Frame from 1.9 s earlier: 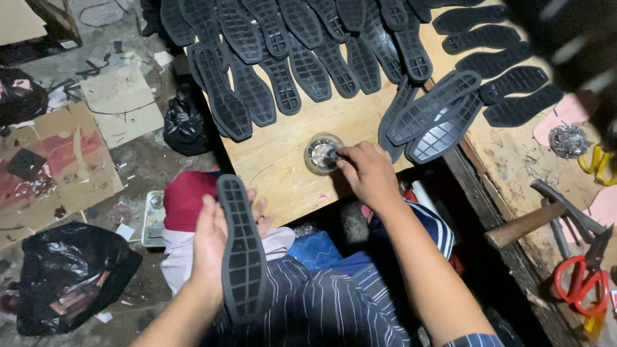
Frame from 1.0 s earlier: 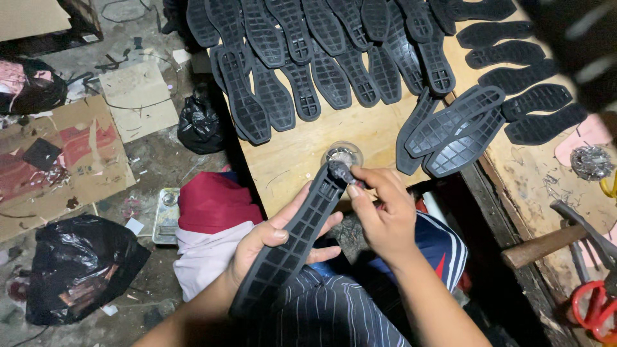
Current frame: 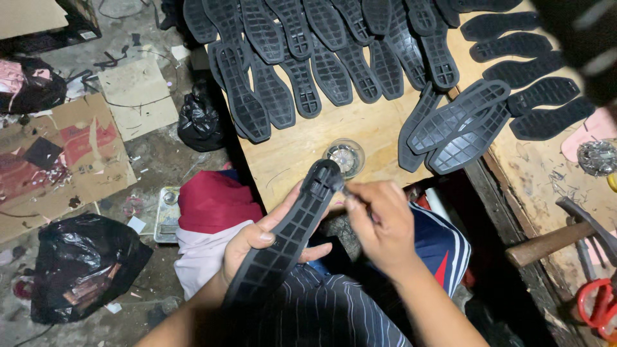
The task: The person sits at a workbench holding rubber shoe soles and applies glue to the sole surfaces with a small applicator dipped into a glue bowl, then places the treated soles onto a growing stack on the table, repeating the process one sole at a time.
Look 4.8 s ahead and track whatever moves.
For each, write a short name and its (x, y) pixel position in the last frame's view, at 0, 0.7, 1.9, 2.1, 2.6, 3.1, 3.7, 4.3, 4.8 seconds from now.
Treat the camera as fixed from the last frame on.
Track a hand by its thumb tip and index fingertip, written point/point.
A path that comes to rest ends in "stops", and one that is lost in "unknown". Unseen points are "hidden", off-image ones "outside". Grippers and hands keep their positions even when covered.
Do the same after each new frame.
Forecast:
black rubber shoe sole: (288, 234) (276, 228) (295, 197) (304, 185) (316, 165) (323, 172) (332, 182) (328, 195) (319, 211)
small glue applicator brush: (345, 193) (363, 155) (329, 220) (338, 211) (319, 238) (325, 236) (318, 216) (321, 216) (359, 183)
left hand: (266, 238)/(308, 186) (264, 212)/(299, 180) (265, 195)/(310, 157) (274, 184)/(318, 141) (290, 161)/(326, 120) (304, 162)/(333, 129) (321, 170)/(344, 137) (287, 166)/(345, 148) (274, 179)/(335, 165)
right hand: (350, 206)/(352, 191) (364, 163)/(363, 151) (335, 227)/(330, 212) (337, 224)/(335, 209) (329, 243)/(327, 226) (328, 250)/(324, 233) (325, 232)/(321, 213) (327, 225)/(326, 206) (364, 194)/(365, 176)

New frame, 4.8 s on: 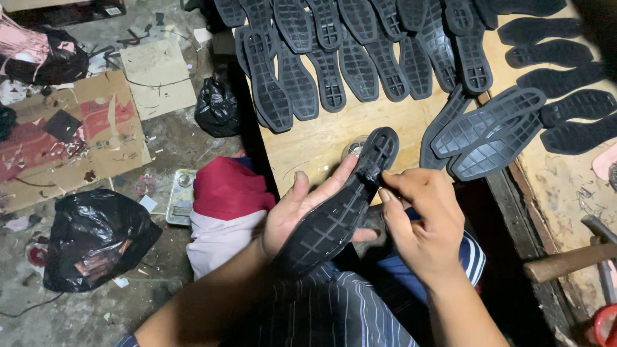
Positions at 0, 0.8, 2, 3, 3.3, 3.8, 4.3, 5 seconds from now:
black rubber shoe sole: (337, 207) (326, 219) (323, 156) (310, 167) (317, 193) (317, 214) (301, 232) (303, 242)
small glue applicator brush: (382, 182) (370, 189) (327, 231) (348, 240) (369, 196) (358, 224) (412, 191) (391, 199)
left hand: (296, 171)/(357, 162) (311, 202)/(350, 179) (277, 125)/(322, 106) (249, 140)/(316, 116) (286, 158)/(342, 152) (311, 196)/(347, 178) (296, 217)/(338, 177) (297, 229)/(341, 192)
right hand: (385, 194)/(389, 176) (365, 205)/(371, 186) (333, 246)/(331, 227) (360, 248)/(358, 229) (369, 215)/(371, 201) (376, 222)/(373, 209) (407, 202)/(407, 189) (389, 209)/(393, 197)

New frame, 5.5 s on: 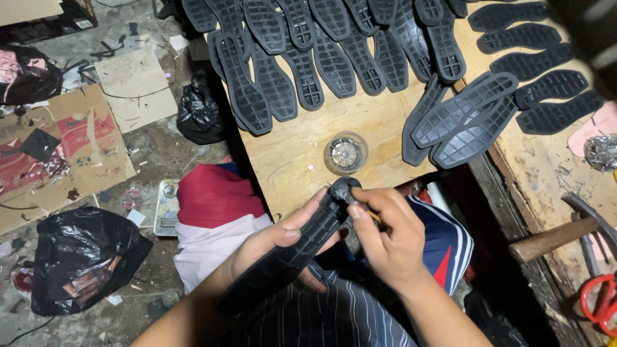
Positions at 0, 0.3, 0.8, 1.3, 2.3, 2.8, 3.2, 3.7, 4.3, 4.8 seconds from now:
black rubber shoe sole: (292, 250) (287, 237) (305, 207) (314, 174) (316, 205) (308, 218) (306, 225) (295, 218) (297, 215) (307, 186)
small glue applicator brush: (354, 202) (382, 186) (335, 206) (313, 217) (329, 196) (345, 187) (369, 178) (373, 197) (389, 175) (351, 195)
left hand: (294, 233)/(325, 194) (279, 226)/(316, 181) (287, 183)/(329, 157) (279, 131)/(330, 115) (286, 156)/(345, 147) (276, 169)/(343, 165) (298, 225)/(340, 176) (276, 215)/(325, 165) (277, 212)/(326, 166) (284, 160)/(329, 136)
right hand: (363, 205)/(365, 191) (384, 194)/(385, 182) (340, 212)/(337, 204) (316, 233)/(315, 220) (335, 208)/(336, 192) (357, 196)/(358, 184) (373, 182)/(375, 170) (376, 202)/(376, 190) (390, 181)/(391, 168) (354, 207)/(353, 190)

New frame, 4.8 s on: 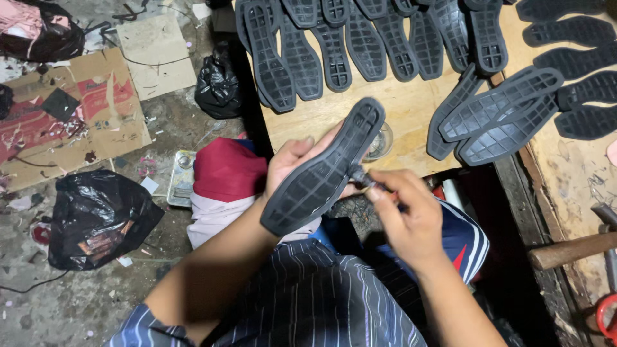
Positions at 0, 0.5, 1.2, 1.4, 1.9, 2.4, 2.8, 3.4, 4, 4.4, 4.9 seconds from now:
black rubber shoe sole: (326, 170) (333, 140) (339, 159) (333, 171) (317, 151) (311, 67) outside (302, 42) (303, 51) stops
black rubber shoe sole: (500, 104) (500, 104) (500, 104) (500, 104) (500, 104) (500, 104) (500, 104) (500, 104) (500, 104) (500, 104) (511, 96)
small glue applicator brush: (371, 183) (326, 222) (348, 186) (330, 222) (471, 202) (459, 214) (455, 212) (454, 211) (451, 211) (440, 202) (441, 205)
left hand: (306, 141)/(353, 120) (313, 104)/(350, 86) (318, 125)/(355, 108) (315, 132)/(358, 119) (307, 133)/(315, 116) (302, 28)/(300, 22) outside (304, 83)/(289, 64) (322, 123)/(310, 111) (427, 184)/(433, 164) (444, 135)/(445, 126)
right hand: (373, 196)/(373, 179) (334, 238)/(334, 219) (351, 197)/(353, 185) (332, 231)/(332, 214) (475, 204)/(475, 197) (460, 214)/(462, 209) (454, 211)/(458, 206) (453, 210)/(458, 205) (450, 211)/(455, 207) (439, 208)/(443, 204) (437, 203)/(440, 201)

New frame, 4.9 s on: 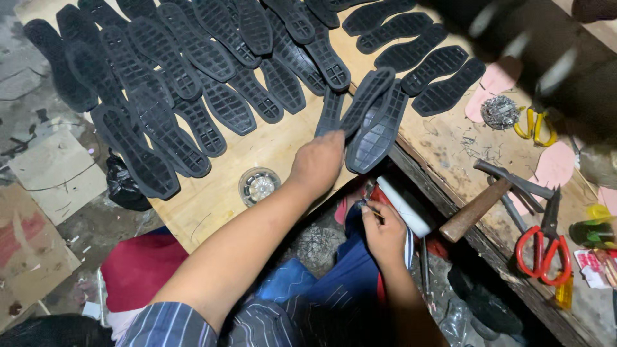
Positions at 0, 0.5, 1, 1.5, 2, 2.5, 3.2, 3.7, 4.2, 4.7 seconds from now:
black rubber shoe sole: (365, 102) (199, 282) (176, 325) (180, 315) (225, 283) (222, 286) (212, 286) (203, 292) (215, 258) (173, 272)
small glue applicator brush: (370, 208) (369, 208) (278, 183) (280, 182) (282, 205) (271, 204) (274, 257) (290, 219) (272, 236) (274, 186)
left hand: (341, 148)/(339, 140) (172, 212)/(163, 187) (136, 286)/(183, 252) (177, 275)/(204, 242) (234, 270)/(242, 211) (234, 282)/(246, 216) (214, 281)/(232, 223) (202, 313)/(235, 232) (214, 278)/(235, 205) (177, 268)/(185, 218)
right hand: (366, 209)/(369, 204) (363, 209)/(367, 200) (279, 190)/(277, 180) (280, 187)/(280, 177) (287, 209)/(284, 196) (272, 215)/(271, 201) (279, 257)/(275, 246) (298, 221)/(292, 209) (279, 249)/(275, 236) (279, 190)/(276, 180)

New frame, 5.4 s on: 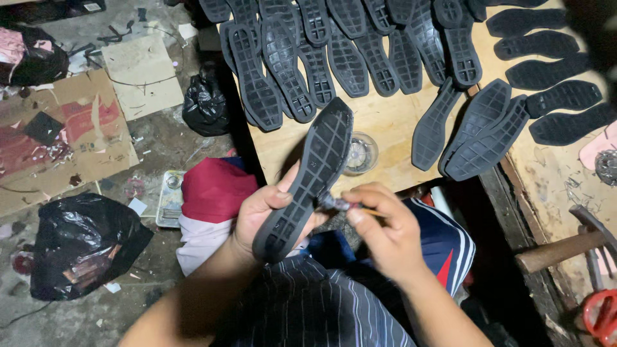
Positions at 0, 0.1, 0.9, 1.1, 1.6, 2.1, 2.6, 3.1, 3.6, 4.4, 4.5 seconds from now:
black rubber shoe sole: (308, 179) (312, 180) (336, 156) (338, 160) (344, 169) (337, 172) (326, 202) (318, 214) (311, 217) (287, 198) (293, 199)
small glue applicator brush: (342, 205) (338, 212) (344, 212) (325, 241) (329, 211) (320, 224) (352, 185) (336, 195) (325, 198) (365, 149) (374, 153)
left hand: (287, 198)/(321, 150) (290, 200)/(325, 151) (318, 166)/(350, 123) (320, 163)/(353, 122) (335, 171)/(358, 130) (302, 152)/(344, 136) (283, 177)/(343, 167) (273, 191)/(336, 185) (268, 191)/(329, 180) (236, 184)/(294, 157) (243, 181)/(303, 158)
right hand: (353, 216)/(348, 201) (351, 215)/(347, 200) (349, 230)/(347, 213) (338, 248)/(333, 229) (332, 231)/(334, 212) (336, 242)/(321, 223) (353, 202)/(352, 182) (353, 217)/(342, 190) (345, 225)/(326, 200) (366, 153)/(366, 140) (376, 162)/(374, 149)

